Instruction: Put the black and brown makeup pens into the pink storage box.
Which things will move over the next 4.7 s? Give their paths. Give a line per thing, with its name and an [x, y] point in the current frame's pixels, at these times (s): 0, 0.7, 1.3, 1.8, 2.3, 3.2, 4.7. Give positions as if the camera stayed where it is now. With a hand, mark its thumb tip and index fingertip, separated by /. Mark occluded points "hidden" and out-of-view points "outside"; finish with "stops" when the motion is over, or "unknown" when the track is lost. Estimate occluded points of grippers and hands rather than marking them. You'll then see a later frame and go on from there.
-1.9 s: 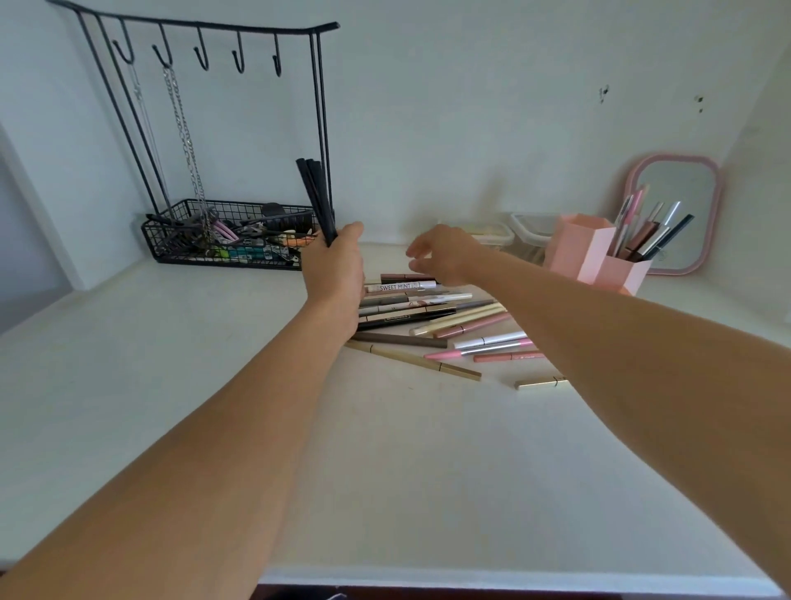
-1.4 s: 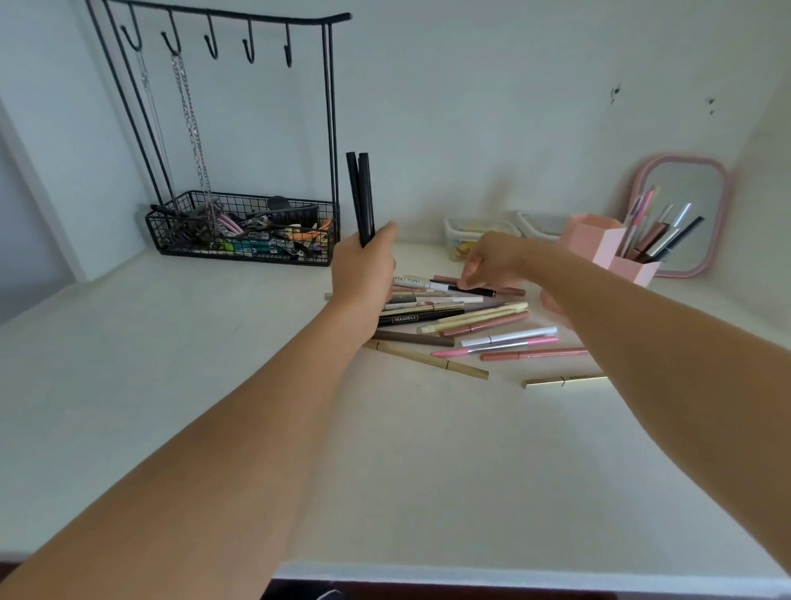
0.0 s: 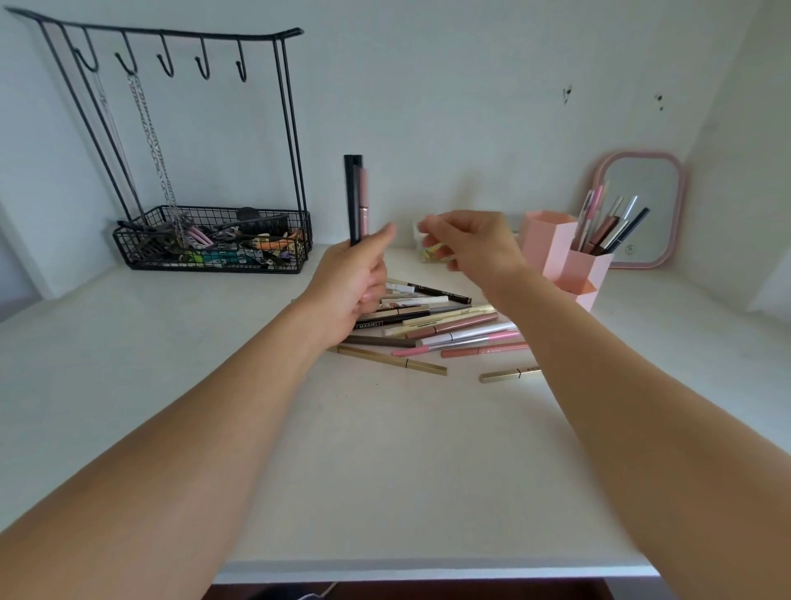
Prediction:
bunch of black makeup pens: [353, 213] [324, 216] [335, 218] [338, 216] [301, 218] [346, 222] [288, 207]
mauve makeup pen: [363, 216] [330, 221] [343, 221] [342, 218] [313, 212] [361, 220] [302, 201]
black pen with cream cap: [435, 292] [422, 287] [373, 225] [323, 219] [305, 215] [352, 220] [284, 207]
black pen with white lettering: [386, 320] [386, 320] [386, 320] [386, 320] [369, 325] [387, 238] [292, 205]
dark brown makeup pen: [376, 341] [376, 341] [376, 341] [376, 341] [376, 341] [376, 341] [364, 325]
left hand: [399, 226]/[369, 264] [364, 234]/[358, 259] [395, 215]/[374, 244] [363, 224]/[368, 250] [346, 228]/[325, 249] [404, 224]/[389, 249] [333, 206]/[326, 237]
right hand: [428, 224]/[423, 236] [451, 302]/[448, 291] [379, 269]/[380, 260] [374, 281]/[383, 277] [398, 322]/[393, 318] [386, 249]/[372, 257] [379, 328]/[384, 331]

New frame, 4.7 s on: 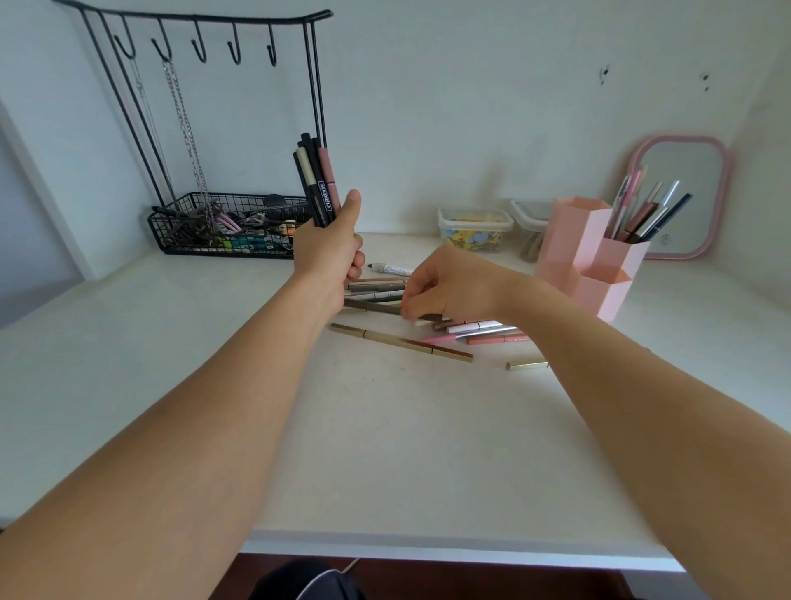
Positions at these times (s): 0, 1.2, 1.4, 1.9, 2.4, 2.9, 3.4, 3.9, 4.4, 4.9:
bunch of black makeup pens: [316, 192] [345, 199] [329, 204] [342, 208] [354, 208] [361, 203] [376, 205] [343, 201] [344, 207] [349, 208]
black pen with cream cap: [313, 192] [349, 197] [331, 202] [345, 204] [355, 206] [357, 202] [373, 204] [344, 200] [345, 206] [350, 207]
dark brown makeup pen: [389, 310] [358, 192] [339, 197] [354, 200] [366, 202] [369, 195] [384, 200] [353, 196] [354, 202] [360, 203]
white pen with printed label: [393, 268] [393, 268] [393, 268] [393, 268] [438, 279] [407, 208] [403, 212] [366, 201] [366, 206] [374, 206]
left hand: [361, 191]/[353, 222] [390, 213]/[375, 229] [373, 212]/[362, 227] [384, 217]/[374, 234] [395, 220]/[382, 238] [421, 210]/[406, 232] [421, 218]/[407, 239] [388, 220]/[377, 231] [386, 216]/[378, 235] [393, 217]/[384, 234]
right hand: [404, 313]/[409, 317] [417, 255]/[416, 237] [395, 303]/[389, 274] [431, 285]/[427, 286] [460, 283]/[451, 279] [416, 244]/[401, 241] [403, 251]/[410, 239] [443, 280]/[445, 276] [451, 287]/[452, 286] [467, 284]/[469, 285]

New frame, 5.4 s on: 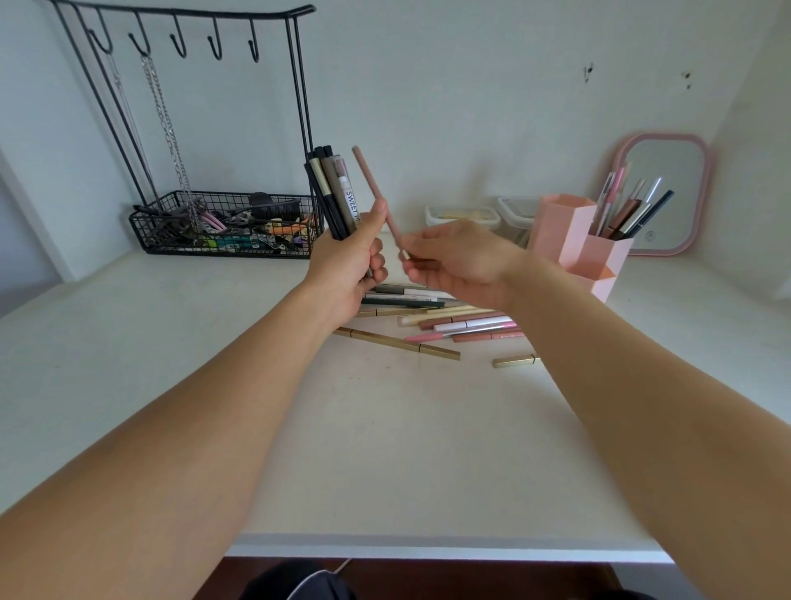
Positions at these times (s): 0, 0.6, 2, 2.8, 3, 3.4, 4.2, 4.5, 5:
bunch of black makeup pens: [331, 203] [353, 209] [366, 211] [378, 221] [373, 220] [370, 211] [385, 224] [393, 226] [398, 219]
black pen with cream cap: [330, 202] [348, 210] [361, 206] [368, 214] [361, 216] [355, 214] [375, 220] [381, 224] [390, 217]
dark brown makeup pen: [340, 198] [360, 205] [371, 201] [377, 206] [367, 206] [361, 202] [383, 214] [388, 214] hidden
white pen with printed label: [349, 198] [368, 207] [382, 221] hidden hidden hidden hidden hidden hidden
slim rose-brown makeup pen: [379, 200] [374, 216] [391, 197] [398, 206] [391, 199] [386, 192] [406, 200] [411, 199] [425, 182]
cream pen with clear cap: [442, 317] [442, 317] [424, 228] [393, 236] [386, 231] [379, 222] [398, 226] [403, 230] hidden
cream makeup pen: [472, 308] [472, 308] [472, 308] [472, 308] [472, 308] [497, 309] [442, 209] [432, 218] hidden
left hand: [390, 199]/[388, 225] [395, 226]/[393, 240] [415, 202]/[405, 241] [420, 247]/[413, 248] [418, 236]/[410, 239] [418, 230]/[407, 231] [436, 232]/[432, 247] [443, 241]/[447, 247] [434, 247]/[432, 256]
right hand: [402, 245]/[395, 253] [395, 267]/[401, 263] [429, 183]/[424, 194] [434, 240]/[447, 258] [473, 314]/[466, 310] [481, 315]/[472, 311] [437, 216]/[431, 213] [425, 228]/[424, 223] [409, 196]/[393, 236]

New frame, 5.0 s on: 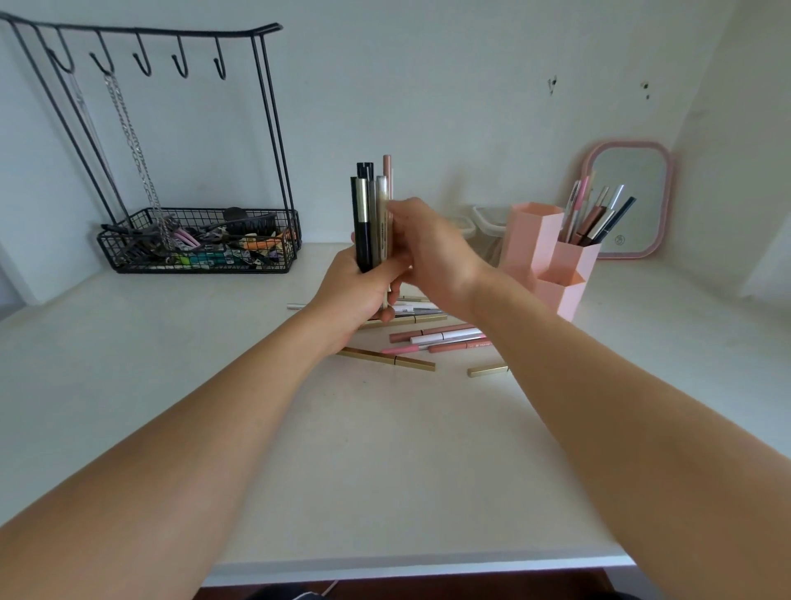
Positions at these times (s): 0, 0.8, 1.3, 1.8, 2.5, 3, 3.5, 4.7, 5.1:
bunch of black makeup pens: [370, 233] [368, 233] [336, 232] [356, 230] [390, 237] [409, 227] [473, 219] [554, 149] [532, 181]
black pen with cream cap: [362, 230] [377, 224] [343, 224] [365, 225] hidden hidden hidden hidden hidden
dusty pink makeup pen: [435, 332] [435, 332] [443, 331] [405, 230] hidden hidden hidden hidden hidden
left hand: [407, 258]/[406, 267] [413, 268]/[401, 279] [388, 261]/[378, 262] [411, 246]/[400, 258] [419, 286]/[412, 289] [422, 285]/[421, 286] [398, 258]/[394, 275] [406, 284]/[406, 290] [408, 285]/[406, 290]
right hand: [378, 210]/[365, 249] [402, 190]/[394, 253] [440, 338]/[437, 334] [407, 238]/[401, 232] [395, 242]/[379, 240] [378, 218]/[385, 222] [457, 204]/[461, 204] [534, 140]/[543, 133] [507, 204]/[531, 199]

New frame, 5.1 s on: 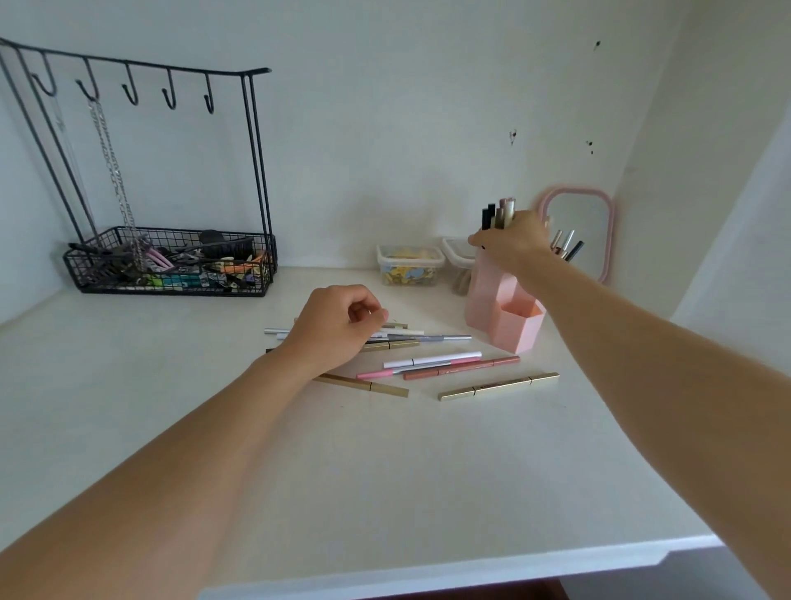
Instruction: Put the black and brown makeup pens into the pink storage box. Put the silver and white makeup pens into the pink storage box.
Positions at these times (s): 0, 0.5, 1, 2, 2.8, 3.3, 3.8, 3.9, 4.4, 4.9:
bunch of black makeup pens: [496, 224] [497, 233] [498, 243] stops
slim white makeup pen: [311, 333] [311, 333] [311, 333] [350, 335] [320, 271] [319, 264] [331, 263] [338, 257] [339, 260] [322, 248]
white pen with grey cap: hidden hidden hidden hidden [390, 338] [385, 335] [380, 234] [366, 238] [336, 255] [318, 248]
left hand: [384, 313]/[381, 317] [382, 329]/[382, 332] [359, 307]/[381, 299] [306, 285]/[316, 293] [329, 248]/[351, 281] [335, 264]/[337, 285] [374, 258]/[357, 270] [375, 260]/[370, 271] [344, 265]/[361, 280] [329, 264]/[349, 275]
right hand: [474, 240]/[495, 238] [420, 220]/[413, 209] [390, 333]/[388, 331] [391, 339]/[400, 339] [389, 303]/[397, 303] [422, 346]/[421, 340] [397, 282]/[393, 288] [380, 288]/[372, 295] [391, 290]/[393, 288] [419, 333]/[413, 331]

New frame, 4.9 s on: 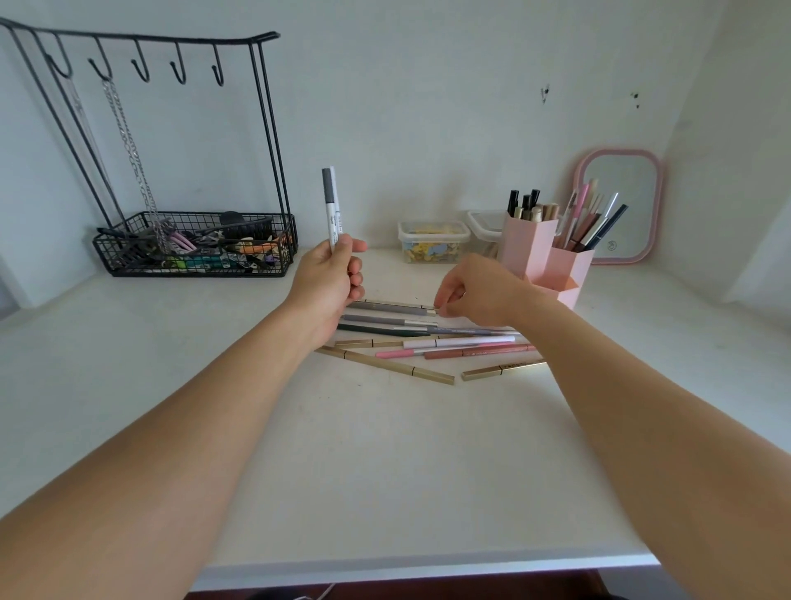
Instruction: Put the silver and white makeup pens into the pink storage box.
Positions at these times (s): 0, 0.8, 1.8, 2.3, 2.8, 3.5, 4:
slim white makeup pen: [337, 223] [368, 222] [340, 225] [327, 227] [370, 228] hidden hidden
white pen with grey cap: [332, 223] [361, 219] [308, 220] [320, 227] [357, 231] [325, 219] [322, 227]
champagne-silver makeup pen: [398, 306] [380, 193] [311, 203] [311, 210] [348, 208] [332, 203] [333, 207]
grey makeup pen: [386, 320] [386, 320] [385, 318] [399, 255] [364, 256] [340, 212] [344, 218]
silver makeup pen: hidden hidden [385, 323] [385, 323] [385, 323] [386, 324] [401, 269]
left hand: [346, 239]/[366, 250] [405, 238]/[396, 252] [338, 227]/[334, 258] [351, 236]/[355, 261] [391, 240]/[384, 272] [363, 242]/[352, 265] [370, 236]/[358, 261]
right hand: [441, 310]/[435, 308] [383, 278]/[377, 279] [412, 311]/[413, 312] [426, 276]/[425, 290] [375, 288]/[372, 298] [420, 325]/[415, 324] [435, 280]/[443, 287]

